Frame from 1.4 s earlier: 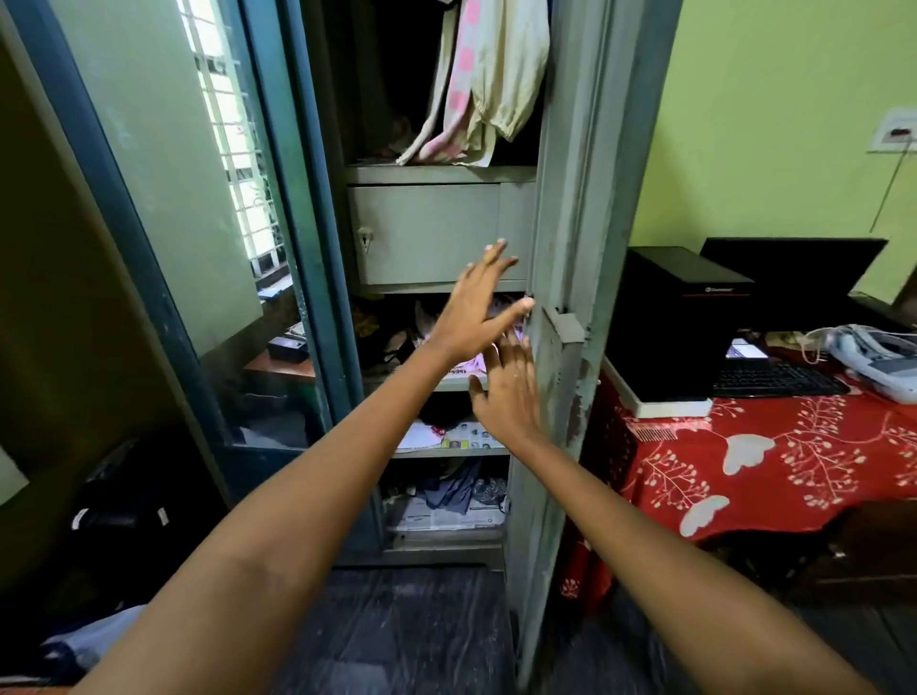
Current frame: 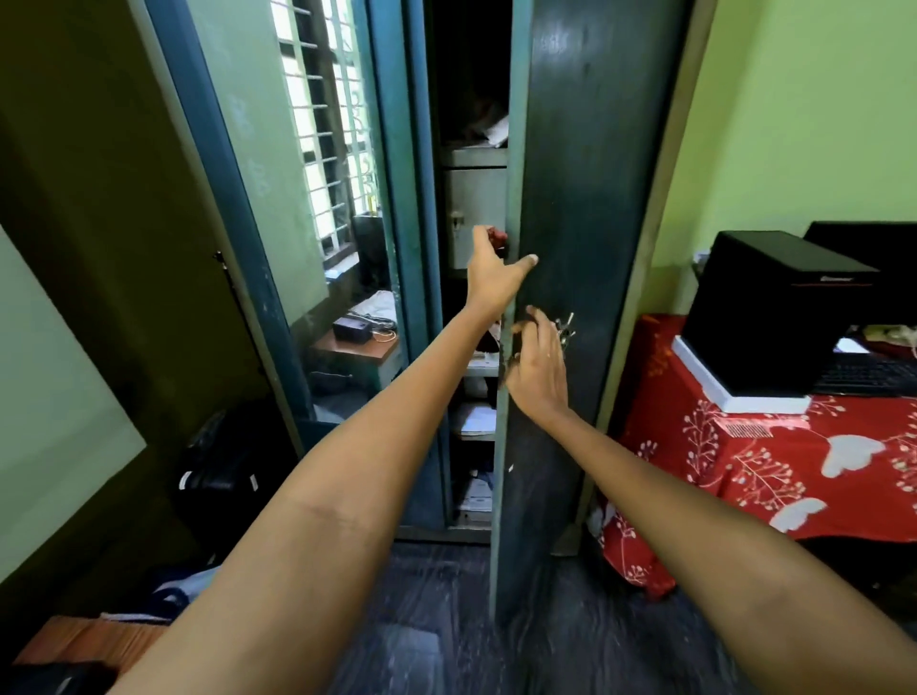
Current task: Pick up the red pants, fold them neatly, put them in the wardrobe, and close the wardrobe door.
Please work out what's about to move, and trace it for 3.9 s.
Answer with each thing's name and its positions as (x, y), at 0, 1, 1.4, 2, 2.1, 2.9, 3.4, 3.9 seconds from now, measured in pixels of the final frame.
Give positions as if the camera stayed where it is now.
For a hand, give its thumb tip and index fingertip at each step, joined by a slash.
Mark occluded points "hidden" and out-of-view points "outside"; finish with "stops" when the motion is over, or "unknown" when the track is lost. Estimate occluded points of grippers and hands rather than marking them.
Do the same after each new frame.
teal metal wardrobe door: (576, 287) (543, 228) (539, 227) (530, 233) (528, 233) (519, 235) (530, 241) (531, 242)
left hand: (531, 256)/(502, 241) (443, 218)/(416, 182) (462, 205)/(442, 172) (462, 201)/(442, 172) (462, 200)/(441, 171) (461, 203)/(441, 176) (463, 206)/(443, 177) (425, 231)/(417, 204)
right hand: (528, 363)/(521, 333) (468, 293)/(468, 287) (463, 298)/(466, 286) (461, 293)/(464, 278) (461, 289)/(464, 275) (466, 272)/(463, 285) (467, 304)/(462, 298) (463, 290)/(457, 276)

